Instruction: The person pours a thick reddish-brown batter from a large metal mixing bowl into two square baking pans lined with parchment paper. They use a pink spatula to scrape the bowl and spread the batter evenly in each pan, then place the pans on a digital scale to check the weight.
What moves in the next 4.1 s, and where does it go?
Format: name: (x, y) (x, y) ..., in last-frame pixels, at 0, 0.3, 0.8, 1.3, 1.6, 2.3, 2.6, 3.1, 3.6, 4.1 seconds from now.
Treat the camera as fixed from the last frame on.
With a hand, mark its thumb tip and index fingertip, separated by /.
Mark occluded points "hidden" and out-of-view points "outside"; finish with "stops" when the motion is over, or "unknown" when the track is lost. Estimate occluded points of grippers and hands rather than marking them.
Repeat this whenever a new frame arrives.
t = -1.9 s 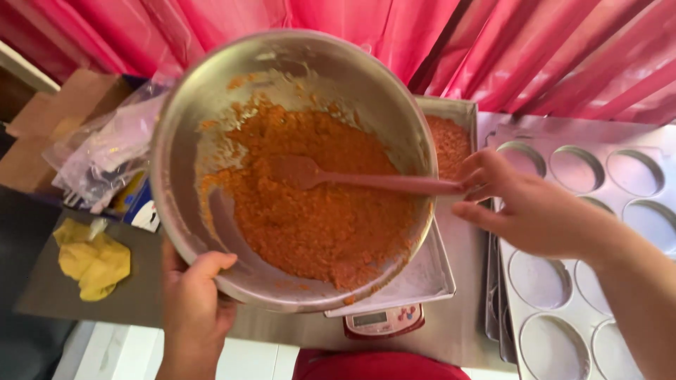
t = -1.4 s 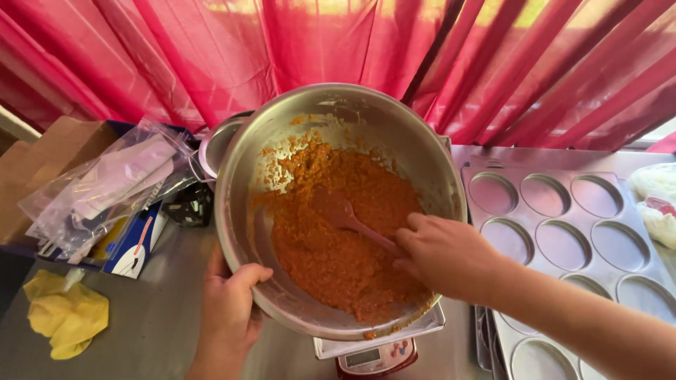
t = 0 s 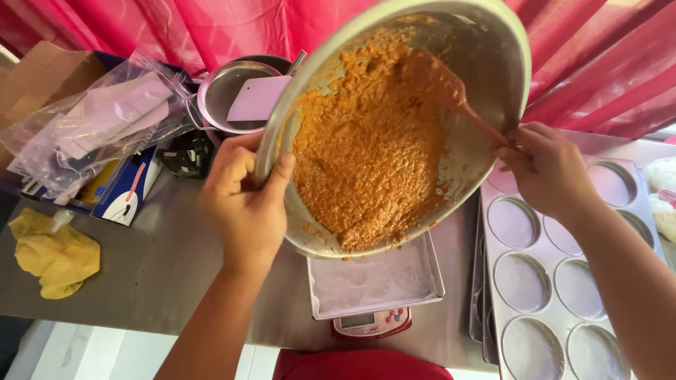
large metal mixing bowl: (393, 125) (394, 137) (394, 147) (375, 148) (366, 148) (361, 144) (354, 139) (352, 142) (352, 144) (345, 149)
pink spatula: (488, 130) (523, 97) (412, 180) (416, 192) (455, 131) (435, 140) (428, 191) (420, 191) (443, 108) (444, 104)
left hand: (289, 152)/(270, 174) (299, 170)/(274, 203) (304, 182)/(281, 215) (294, 180)/(271, 212) (286, 175)/(265, 210) (282, 172)/(257, 210) (278, 169)/(258, 205) (281, 171)/(260, 206) stops
right hand: (504, 150)/(505, 138) (556, 123)/(559, 110) (472, 185)/(440, 166) (466, 191)/(435, 181) (493, 157)/(452, 143) (471, 156)/(443, 143) (456, 209)/(441, 191) (447, 206)/(422, 189) (473, 138)/(453, 119) (472, 137)/(467, 122)

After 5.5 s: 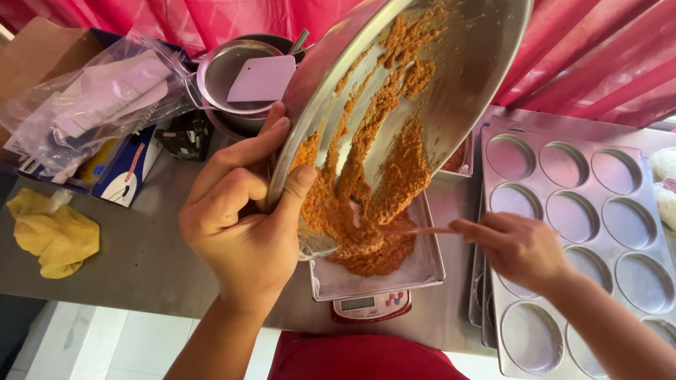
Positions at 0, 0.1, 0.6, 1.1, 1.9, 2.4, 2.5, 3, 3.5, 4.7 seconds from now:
large metal mixing bowl: (396, 111) (397, 111) (393, 113) (365, 121) (408, 134) (414, 137) (424, 132) (424, 139) (406, 131) (410, 141)
pink spatula: (435, 230) (450, 205) (424, 231) (438, 236) (503, 64) (492, 76) (462, 136) (443, 178) (458, 186) (515, 104)
left hand: (308, 161)/(272, 210) (310, 161)/(271, 211) (303, 165)/(269, 217) (283, 154)/(247, 208) (318, 174)/(285, 218) (319, 173)/(286, 214) (323, 170)/(287, 213) (326, 171)/(287, 215) (316, 161)/(281, 204) (331, 148)/(293, 186)
right hand: (478, 236)/(454, 221) (497, 218)/(476, 204) (449, 246)/(440, 230) (465, 244)/(441, 233) (520, 91)/(508, 82) (533, 101)/(490, 91) (486, 147)/(452, 138) (480, 180)/(451, 169) (501, 192)/(473, 175) (539, 134)/(507, 115)

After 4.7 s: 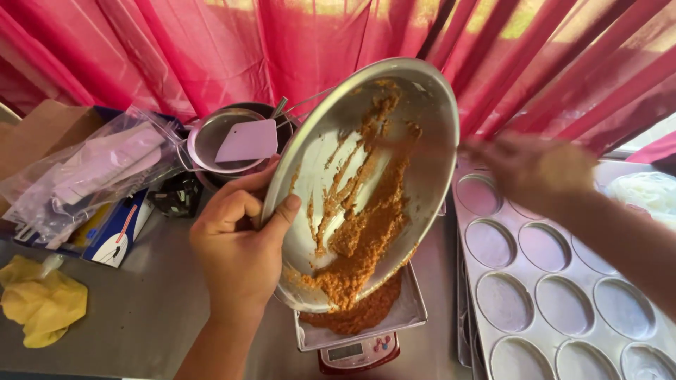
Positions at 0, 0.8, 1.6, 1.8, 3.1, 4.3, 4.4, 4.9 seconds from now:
large metal mixing bowl: (360, 185) (356, 151) (335, 156) (329, 154) (358, 148) (350, 146) (352, 147) (373, 184)
pink spatula: (459, 147) (433, 248) (428, 272) (442, 267) (379, 258) (414, 280) (424, 275) (483, 103)
left hand: (296, 194)/(264, 228) (295, 177)/(261, 212) (264, 164)/(236, 195) (256, 164)/(228, 203) (295, 173)/(260, 210) (294, 167)/(264, 204) (297, 169)/(266, 205) (315, 176)/(279, 202)
right hand: (482, 170)/(455, 156) (458, 265)/(449, 252) (457, 280)/(434, 267) (472, 276)/(447, 261) (398, 274)/(390, 265) (434, 290)/(415, 273) (448, 281)/(431, 267) (516, 106)/(498, 93)

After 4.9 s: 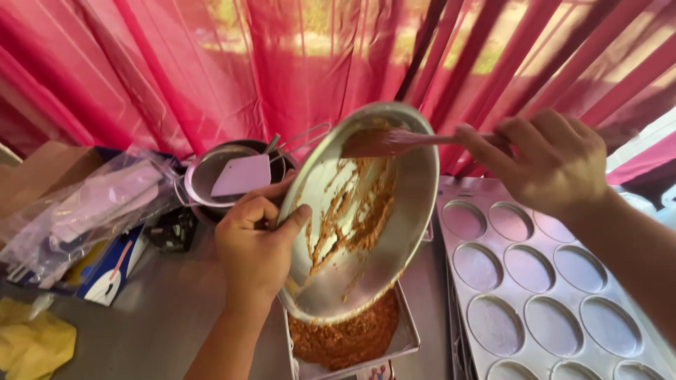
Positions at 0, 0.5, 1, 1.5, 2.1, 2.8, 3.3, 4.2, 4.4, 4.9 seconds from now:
large metal mixing bowl: (358, 212) (359, 201) (380, 204) (390, 188) (373, 203) (303, 198) (323, 206) (355, 199) (355, 212) (311, 207)
pink spatula: (449, 139) (439, 210) (457, 143) (434, 241) (349, 321) (428, 226) (466, 197) (327, 295) (335, 248) (447, 205)
left hand: (306, 207)/(273, 232) (304, 197)/(274, 220) (304, 206)/(289, 213) (336, 202)/(324, 217) (325, 202)/(311, 213) (254, 214)/(240, 228) (270, 221)/(258, 228) (307, 230)/(294, 244) (297, 247)/(289, 254) (261, 250)/(249, 250)
right hand: (477, 141)/(460, 130) (477, 220)/(444, 202) (478, 164)/(456, 142) (448, 268)/(442, 248) (361, 341)/(356, 347) (444, 236)/(437, 220) (470, 210)/(466, 199) (332, 308)/(320, 310) (346, 253)/(330, 262) (446, 222)/(442, 211)

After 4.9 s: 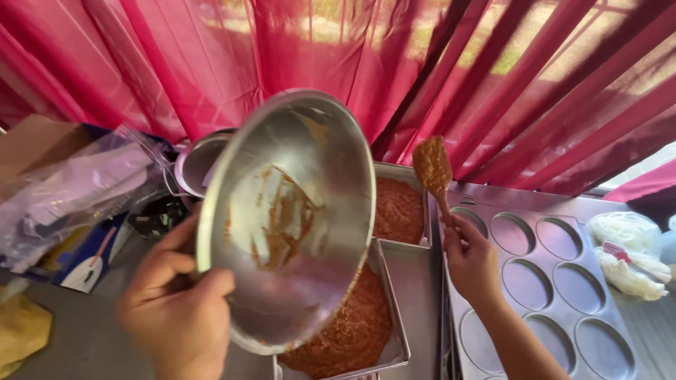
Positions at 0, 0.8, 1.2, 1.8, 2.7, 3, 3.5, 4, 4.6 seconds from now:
large metal mixing bowl: (286, 222) (284, 226) (286, 224) (323, 238) (340, 229) (348, 229) (336, 228) (384, 210) (343, 210)
pink spatula: (448, 216) (428, 246) (427, 249) (406, 157) (433, 181) (457, 142) (452, 111) (426, 248) (421, 290)
left hand: (225, 269)/(209, 271) (219, 270)/(204, 268) (219, 263)/(202, 265) (256, 254)/(241, 262) (259, 253)/(238, 264) (262, 252)/(241, 263) (265, 232)/(250, 239) (321, 269)/(297, 286) (300, 270)/(282, 286)
right hand: (445, 235)/(441, 222) (428, 267)/(427, 254) (426, 269)/(425, 260) (438, 174)/(408, 156) (431, 211)/(408, 197) (468, 175)/(466, 160) (459, 100)/(420, 85) (432, 265)/(426, 248) (297, 326)/(287, 333)

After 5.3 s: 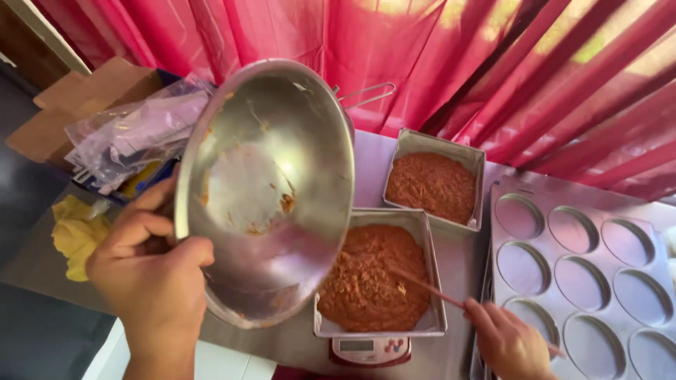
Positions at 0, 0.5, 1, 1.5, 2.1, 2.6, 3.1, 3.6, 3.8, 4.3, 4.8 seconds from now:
large metal mixing bowl: (265, 193) (326, 193) (361, 161) (230, 157) (156, 273) (178, 280) (183, 246) stops
pink spatula: (456, 303) (419, 181) (379, 302) (453, 274) (460, 257) (451, 255) (442, 276) (425, 276) (424, 291) (459, 299) (442, 294)
left hand: (206, 235)/(184, 231) (248, 231)/(225, 225) (291, 176)/(272, 174) (156, 189)/(130, 176) (54, 323)/(37, 288) (106, 326)/(98, 304) (278, 303)/(265, 271) (399, 309)/(403, 247) (392, 311)/(415, 246) (393, 289)/(381, 226) (381, 255)/(381, 242)
right hand: (473, 307)/(468, 294) (433, 194)/(420, 179) (381, 305)/(386, 320) (468, 285)/(464, 279) (465, 266)/(467, 263) (457, 260)/(452, 274) (427, 289)/(450, 296) (431, 287)/(429, 295) (434, 303)/(429, 312) (467, 316)/(464, 313) (452, 308)/(447, 298)

